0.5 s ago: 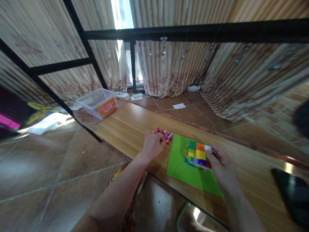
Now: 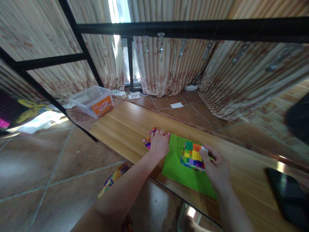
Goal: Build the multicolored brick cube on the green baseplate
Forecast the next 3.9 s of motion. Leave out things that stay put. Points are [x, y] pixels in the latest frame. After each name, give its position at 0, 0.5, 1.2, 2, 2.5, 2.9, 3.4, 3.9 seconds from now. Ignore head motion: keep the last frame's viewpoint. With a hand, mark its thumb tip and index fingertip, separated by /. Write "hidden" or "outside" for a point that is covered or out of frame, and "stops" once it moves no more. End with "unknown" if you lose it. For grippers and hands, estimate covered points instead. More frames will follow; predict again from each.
left hand: [168, 138]/[168, 140] [182, 144]/[184, 147] [198, 163]/[198, 164] [196, 162]/[198, 164] [196, 162]/[196, 159] [196, 162]/[196, 160] [197, 163]/[196, 160] [173, 143]/[175, 142]
right hand: [202, 150]/[202, 146] [208, 151]/[203, 147] [208, 151]/[203, 147] [206, 151]/[204, 147] [200, 156]/[204, 146] [198, 157]/[204, 146] [197, 158]/[203, 146] [199, 156]/[203, 146]

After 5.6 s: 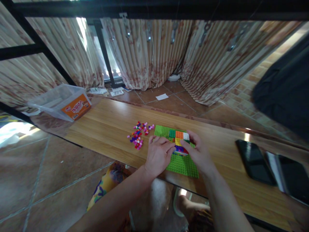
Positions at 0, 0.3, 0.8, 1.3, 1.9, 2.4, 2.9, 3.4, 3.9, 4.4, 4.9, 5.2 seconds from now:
left hand: [176, 148]/[177, 147] [176, 147]/[176, 148] [176, 148]/[176, 149] [176, 147]/[176, 148] [128, 144]/[131, 142] [136, 140]/[137, 140] [174, 150]/[174, 150] [179, 148]/[178, 148] [180, 147]/[178, 149] [180, 147]/[177, 148] [173, 141]/[174, 144] [143, 130]/[147, 130]
right hand: [181, 140]/[185, 131] [178, 144]/[185, 131] [178, 143]/[184, 131] [179, 143]/[184, 131] [179, 140]/[183, 132] [188, 135]/[189, 131] [190, 136]/[187, 133] [188, 137]/[186, 134] [181, 143]/[186, 132] [181, 143]/[185, 132] [187, 140]/[187, 132] [189, 137]/[189, 133]

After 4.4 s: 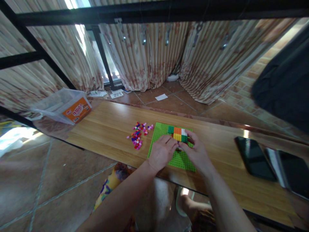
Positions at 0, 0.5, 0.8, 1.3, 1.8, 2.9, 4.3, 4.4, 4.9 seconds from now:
left hand: [178, 145]/[176, 147] [172, 140]/[172, 143] [142, 130]/[146, 131] [131, 139]/[137, 139] [136, 139]/[141, 140] [141, 136]/[143, 139] [174, 144]/[178, 147] [174, 144]/[178, 147] [173, 146]/[179, 135]
right hand: [180, 142]/[183, 131] [185, 138]/[185, 131] [187, 136]/[187, 132] [178, 140]/[183, 128] [178, 139]/[183, 128] [178, 139]/[182, 130] [181, 137]/[183, 130] stops

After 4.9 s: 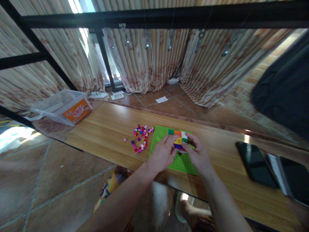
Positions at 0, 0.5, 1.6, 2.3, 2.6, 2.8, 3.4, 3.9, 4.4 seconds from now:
left hand: [175, 150]/[180, 139] [175, 149]/[181, 138] [137, 147]/[140, 148] [136, 144]/[140, 146] [134, 140]/[137, 140] [139, 142]/[139, 142] [160, 143]/[160, 145] [179, 147]/[178, 147] [177, 147]/[174, 141]

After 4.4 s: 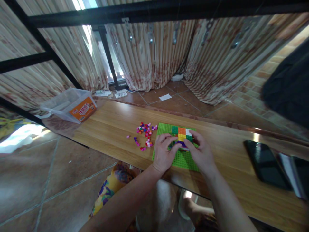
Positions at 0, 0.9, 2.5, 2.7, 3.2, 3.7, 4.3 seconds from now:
left hand: [180, 144]/[178, 139] [176, 146]/[177, 144] [177, 144]/[179, 144] [177, 145]/[179, 143] [147, 140]/[151, 136] [114, 170]/[119, 161] [143, 165]/[140, 145]
right hand: [185, 140]/[188, 131] [181, 141]/[188, 131] [180, 141]/[187, 130] [181, 141]/[187, 131] [204, 140]/[203, 137] [192, 163]/[195, 154] [175, 168]/[176, 160]

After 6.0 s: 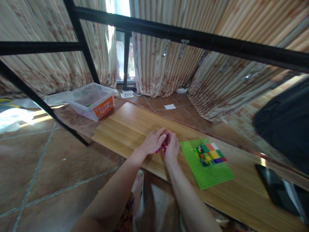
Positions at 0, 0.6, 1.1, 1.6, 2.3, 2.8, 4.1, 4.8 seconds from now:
pile of small pink, red and purple bricks: [164, 145] [160, 146] [156, 143] stops
left hand: [164, 135]/[165, 129] [161, 129]/[162, 126] [186, 142]/[187, 135] [208, 157]/[212, 143] [201, 160]/[201, 150] [202, 160]/[202, 150] [199, 157]/[199, 149] [200, 158]/[199, 149]
right hand: [173, 135]/[166, 131] [162, 153]/[163, 153] [198, 161]/[194, 159] [226, 158]/[221, 156] [214, 148]/[208, 147] [212, 153]/[205, 155] [205, 151]/[201, 153] [204, 149]/[206, 143]

